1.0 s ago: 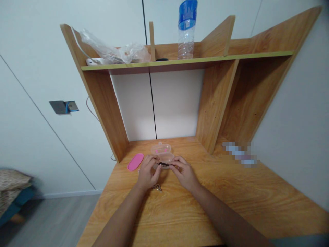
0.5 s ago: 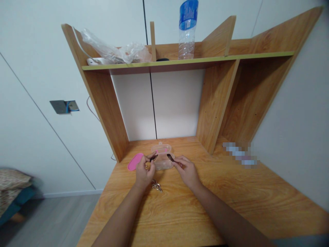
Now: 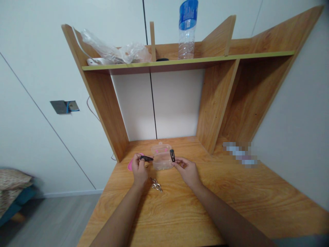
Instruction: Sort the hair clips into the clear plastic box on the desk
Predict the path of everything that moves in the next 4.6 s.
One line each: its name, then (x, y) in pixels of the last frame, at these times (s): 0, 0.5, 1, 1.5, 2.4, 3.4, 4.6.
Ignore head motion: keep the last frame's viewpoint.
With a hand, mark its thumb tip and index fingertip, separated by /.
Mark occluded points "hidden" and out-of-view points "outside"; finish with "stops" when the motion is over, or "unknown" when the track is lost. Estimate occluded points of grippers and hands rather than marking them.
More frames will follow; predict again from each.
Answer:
black snap hair clip: (147, 158) (146, 155) (157, 156) (158, 157) (161, 154) (166, 163) (151, 153)
left hand: (144, 156)/(144, 159) (145, 154)/(145, 151) (157, 158)/(160, 156) (160, 161)/(161, 161) (157, 158)/(160, 152) (163, 164)/(164, 162) (151, 156)/(150, 156)

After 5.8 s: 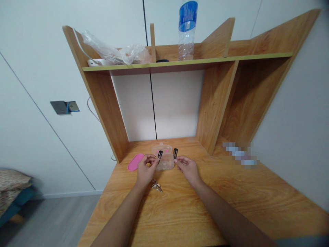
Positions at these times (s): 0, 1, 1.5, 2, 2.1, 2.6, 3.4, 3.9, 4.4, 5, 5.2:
black snap hair clip: (160, 156) (170, 165) (168, 165) (171, 162) (171, 162) (163, 158) (160, 161) (158, 157) (164, 162) (169, 166) (167, 165)
black snap hair clip: (175, 154) (174, 161) (172, 162) (169, 166) (168, 168) (164, 178) (164, 181) (168, 162) (171, 163) (174, 167) (171, 165)
left hand: (158, 159)/(155, 158) (167, 169)/(167, 171) (164, 168)/(164, 171) (165, 166)/(166, 166) (165, 166)/(165, 165) (160, 162)/(162, 158) (157, 161)/(160, 160) (158, 160)/(156, 154) (164, 165)/(164, 166) (166, 169)/(167, 171) (162, 168)/(164, 171)
right hand: (175, 159)/(176, 160) (172, 165)/(171, 154) (174, 162)/(171, 156) (176, 161)/(172, 162) (176, 161)/(172, 162) (168, 171)/(167, 169) (169, 179)/(168, 179) (169, 165)/(168, 167) (170, 165)/(171, 166) (169, 169)/(167, 165) (169, 168)/(169, 164)

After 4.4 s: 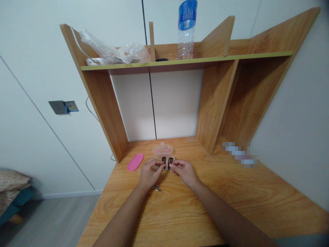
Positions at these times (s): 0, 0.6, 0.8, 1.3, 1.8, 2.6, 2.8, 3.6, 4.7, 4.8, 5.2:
black snap hair clip: (170, 163) (174, 167) (171, 166) (174, 161) (163, 167) stops
gold metal hair clip: (155, 187) (155, 187) (155, 187) (155, 187) (155, 187) (155, 187) (155, 187) hidden (157, 185) (159, 179) (165, 165)
gold metal hair clip: (158, 189) (158, 189) (158, 189) (158, 189) (158, 189) (158, 189) (158, 189) hidden (159, 184) (161, 178) (169, 167)
left hand: (163, 165)/(164, 166) (165, 168)/(167, 171) (162, 168)/(164, 171) (164, 165)/(165, 165) (156, 159)/(156, 160) (153, 158)/(155, 157) (152, 158)/(155, 157) (153, 159)/(156, 159) (154, 159)/(156, 159) (155, 161)/(158, 161) (163, 167)/(163, 174)
right hand: (170, 165)/(171, 166) (168, 169)/(167, 165) (169, 168)/(168, 164) (173, 163)/(173, 163) (172, 162)/(173, 156) (157, 199)/(151, 190) (160, 190)/(156, 189) (161, 186)/(152, 188) (161, 183)/(159, 185) (163, 177)/(161, 180) (171, 168)/(168, 162)

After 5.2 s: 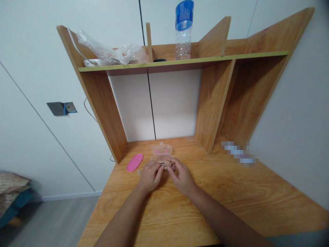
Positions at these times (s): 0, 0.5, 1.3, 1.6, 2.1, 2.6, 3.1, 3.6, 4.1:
gold metal hair clip: (163, 165) (161, 165) (160, 160) (152, 158) (158, 162) (162, 162) (163, 161) (163, 160) (161, 162)
gold metal hair clip: (168, 167) (174, 184) (169, 181) (167, 177) (166, 168) (172, 162) (172, 161) (171, 161) (175, 161)
left hand: (162, 167)/(162, 174) (156, 163)/(156, 171) (156, 162)/(159, 163) (151, 159)/(155, 162) (160, 163)/(161, 166) (164, 167)/(163, 158) (164, 167)/(161, 155) (165, 167)/(161, 155) (164, 167)/(160, 153)
right hand: (170, 168)/(167, 162) (173, 169)/(169, 163) (168, 183)/(167, 184) (165, 178)/(164, 179) (168, 168)/(166, 168) (170, 165)/(172, 155) (171, 163)/(172, 160) (172, 162)/(173, 154) (174, 159)/(179, 160)

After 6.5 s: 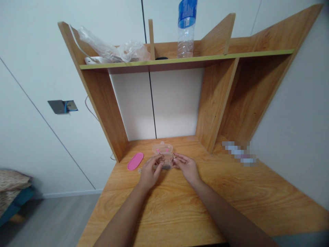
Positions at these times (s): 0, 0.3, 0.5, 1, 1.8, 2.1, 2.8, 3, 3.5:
gold metal hair clip: (162, 158) (161, 159) (161, 161) (162, 157) (166, 160) (167, 162) (167, 165) (166, 163) (161, 159)
gold metal hair clip: (173, 160) (172, 160) (172, 161) (171, 160) (170, 160) (170, 161) (169, 164) (169, 163) (166, 156)
left hand: (162, 163)/(163, 156) (162, 165)/(163, 154) (164, 165)/(163, 154) (163, 164)/(160, 150) (167, 169)/(165, 154) (168, 170)/(167, 154) (167, 170)/(169, 157) (168, 169)/(167, 158) (161, 162)/(163, 157)
right hand: (174, 160)/(174, 155) (174, 160)/(174, 158) (175, 159)/(173, 157) (175, 159)/(174, 158) (173, 161)/(173, 159) (173, 162)/(173, 161) (171, 164)/(170, 163) (172, 163)/(172, 163) (173, 160)/(173, 158)

